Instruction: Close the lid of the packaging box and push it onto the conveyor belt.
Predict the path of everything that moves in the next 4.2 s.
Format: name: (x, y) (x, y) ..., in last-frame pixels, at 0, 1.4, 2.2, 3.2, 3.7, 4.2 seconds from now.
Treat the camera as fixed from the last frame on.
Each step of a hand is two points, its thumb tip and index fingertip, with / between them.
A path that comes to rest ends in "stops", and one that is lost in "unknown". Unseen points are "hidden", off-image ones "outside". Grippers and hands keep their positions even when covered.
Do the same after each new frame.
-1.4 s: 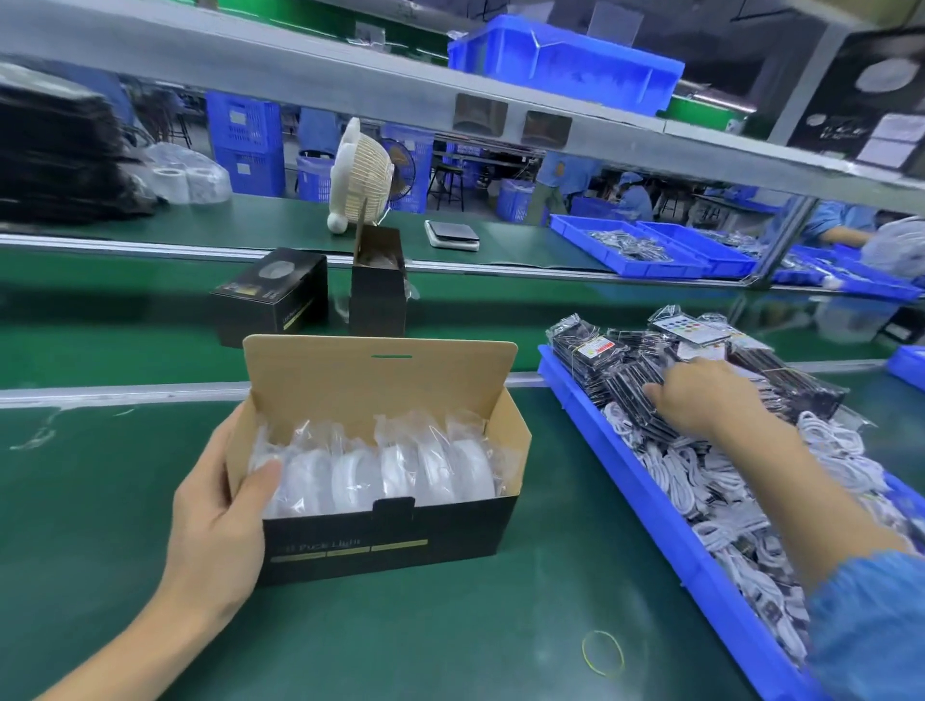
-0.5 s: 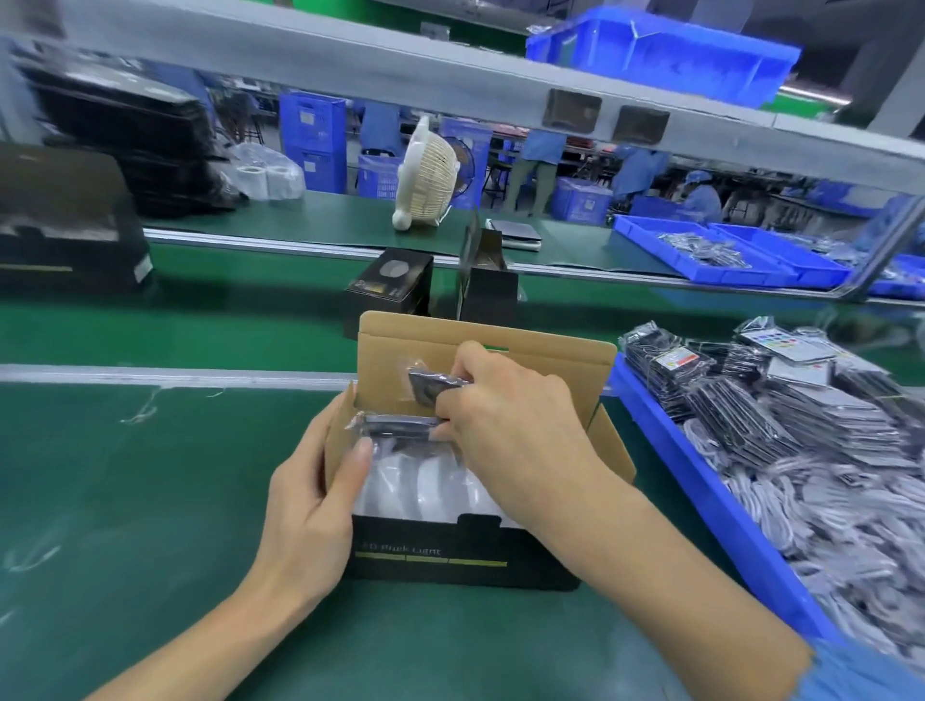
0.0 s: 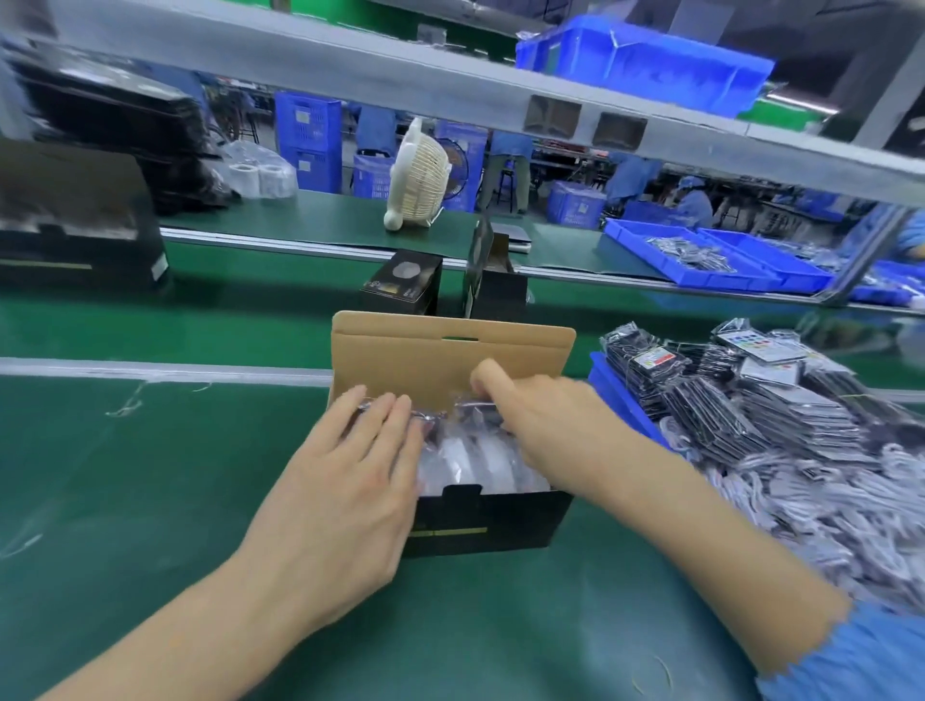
black cardboard packaging box: (451, 445) (386, 404) (410, 450) (415, 454) (411, 449) (410, 444)
coiled white cable: hidden (723, 497) (377, 407) (326, 460) (360, 438) (309, 464)
left hand: (403, 485)/(390, 431) (408, 510)/(360, 443) (301, 414)/(294, 340) (294, 439)/(280, 357) (308, 442)/(294, 360) (306, 436)/(300, 362)
right hand: (529, 411)/(492, 388) (719, 506)/(703, 473) (376, 413)/(391, 365) (301, 491)/(306, 438) (334, 462)/(334, 424) (311, 475)/(306, 468)

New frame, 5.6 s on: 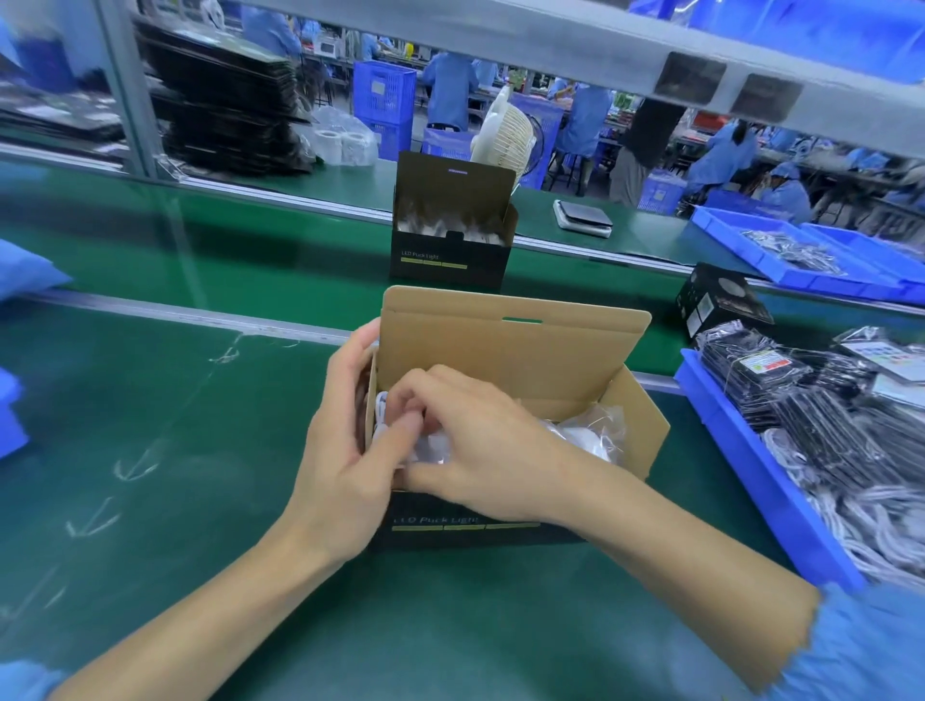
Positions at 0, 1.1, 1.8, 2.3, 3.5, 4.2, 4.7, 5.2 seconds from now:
black cardboard packaging box: (509, 422) (514, 422) (534, 437) (559, 459) (510, 474) (523, 489) stops
coiled white cable: (386, 415) hidden (403, 437) (418, 461) hidden hidden hidden hidden
left hand: (414, 410)/(396, 321) (390, 457)/(405, 342) (392, 446)/(395, 359) (410, 443)/(391, 395) (406, 423)/(420, 409) (442, 488)/(460, 454) (445, 479)/(463, 452) (442, 516)/(473, 465)
right hand: (378, 472)/(388, 422) (397, 449)/(414, 461) (391, 483)/(408, 489) (682, 457)/(701, 415) (578, 425)/(610, 352) (593, 503)/(577, 461) (599, 505)/(576, 465) (583, 527)/(581, 461)

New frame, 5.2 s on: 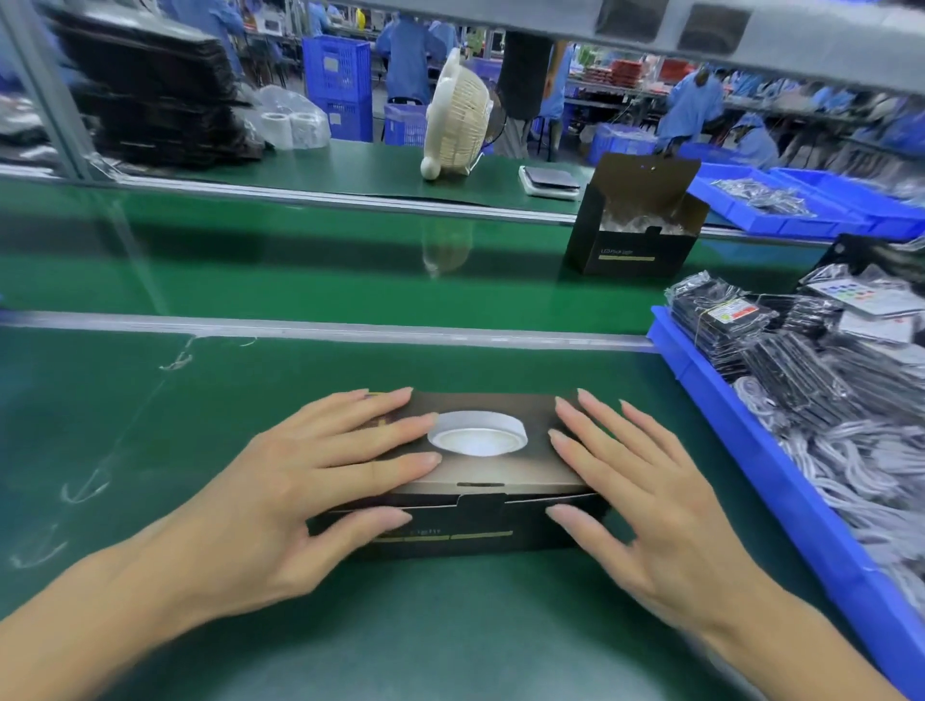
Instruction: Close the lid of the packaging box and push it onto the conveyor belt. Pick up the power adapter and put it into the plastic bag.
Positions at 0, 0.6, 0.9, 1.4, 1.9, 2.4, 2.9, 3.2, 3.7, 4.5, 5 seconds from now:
black cardboard packaging box: (470, 471) (408, 483) (411, 472) (413, 484) (444, 400) (535, 249) stops
left hand: (404, 503)/(434, 447) (398, 458)/(422, 439) (386, 492)/(422, 448) (387, 474)/(419, 448) (407, 412)/(411, 383) (420, 410)/(425, 402) (510, 471)/(507, 425) (511, 476)/(507, 423) (511, 477)/(508, 429) (531, 465)/(520, 351) unknown
right hand: (552, 496)/(548, 431) (479, 478)/(479, 441) (479, 482)/(483, 438) (476, 471)/(476, 466) (509, 485)/(486, 488) (481, 484)/(465, 480) (491, 441)/(494, 448) (483, 448)/(497, 465) (502, 424)/(511, 442) (458, 514)/(472, 366) unknown

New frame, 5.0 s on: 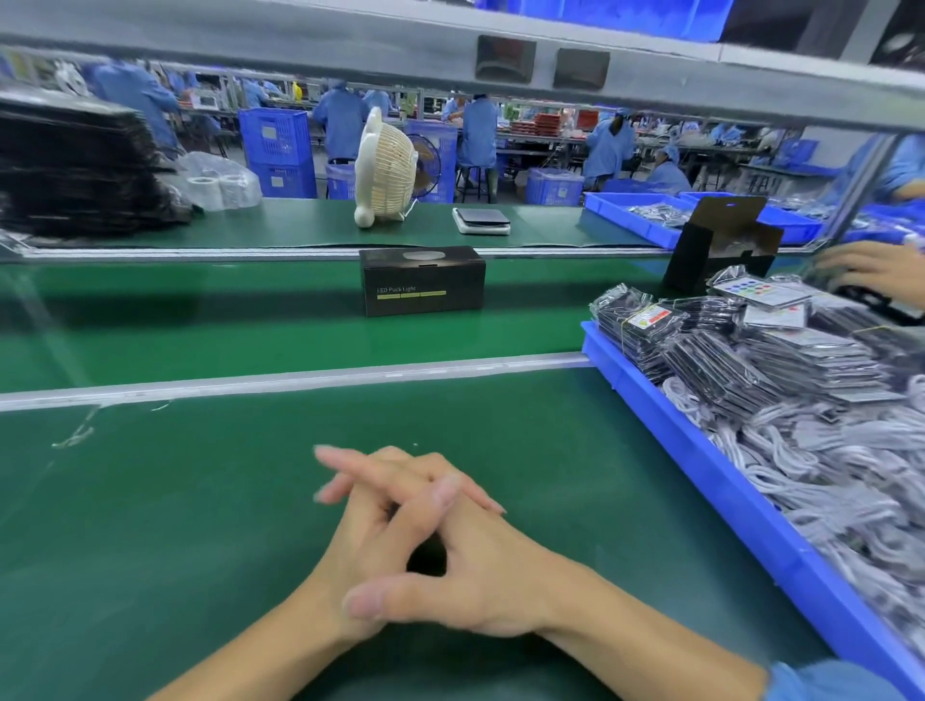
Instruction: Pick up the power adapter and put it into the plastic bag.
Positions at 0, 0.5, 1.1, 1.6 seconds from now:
bunch of black remotes with red labels: (636, 322) (636, 322) (641, 319) (663, 314)

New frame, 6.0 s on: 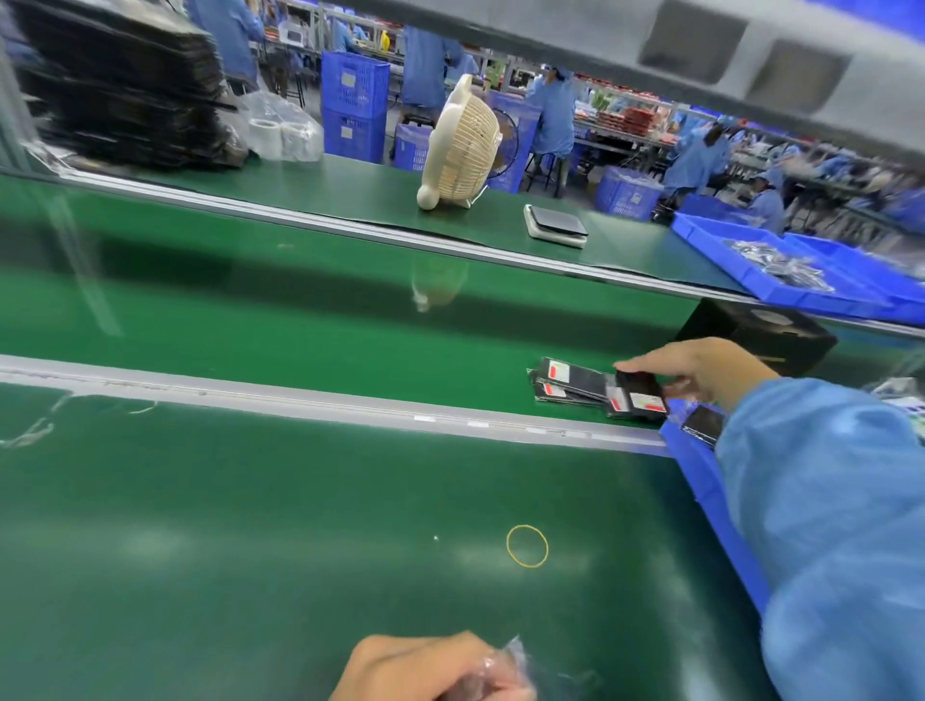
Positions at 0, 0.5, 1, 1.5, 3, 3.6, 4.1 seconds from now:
bunch of black remotes with red labels: hidden hidden (540, 373) (553, 390) hidden hidden hidden
clear plastic bag: hidden hidden outside outside outside outside (492, 653)

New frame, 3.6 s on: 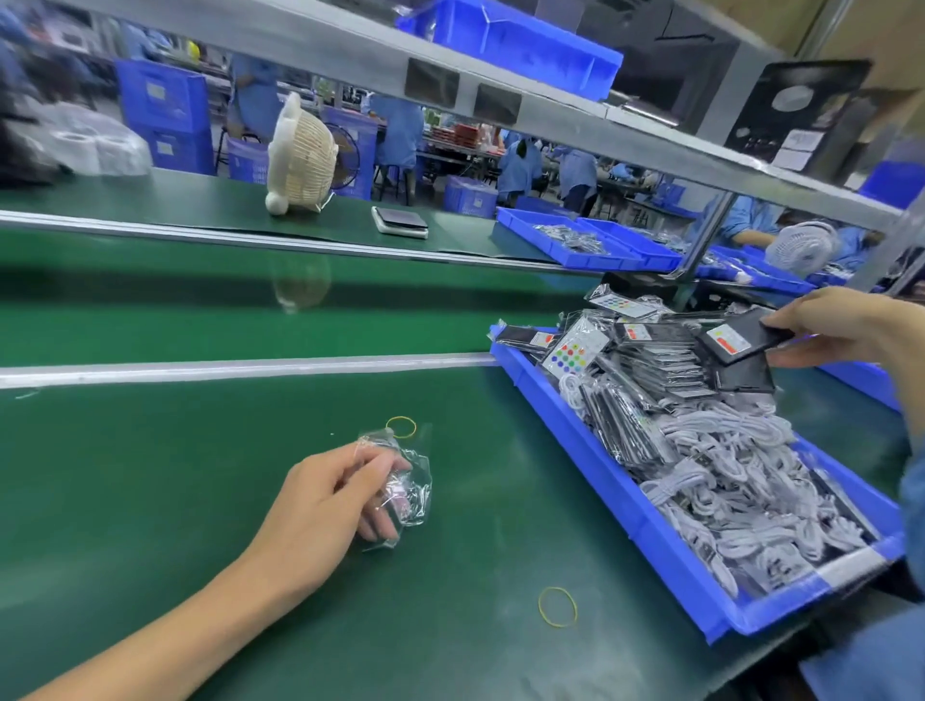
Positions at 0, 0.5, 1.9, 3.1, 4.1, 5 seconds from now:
clear plastic bag: (396, 487) (376, 461) (336, 421) (365, 434) (382, 420) (358, 401)
flat black adapter with red and white label: (744, 335) (589, 218) (369, 439) (367, 448) (386, 434) (395, 439)
left hand: (381, 457)/(408, 475) (378, 450)/(368, 434) (357, 415)/(320, 371) (371, 447)/(372, 446) (350, 432)/(370, 419) (330, 418)/(323, 399)
right hand: (761, 324)/(760, 328) (648, 164)/(641, 152) (361, 429)/(375, 399) (378, 408)/(368, 399) (415, 390)/(416, 384) (409, 383)/(387, 403)

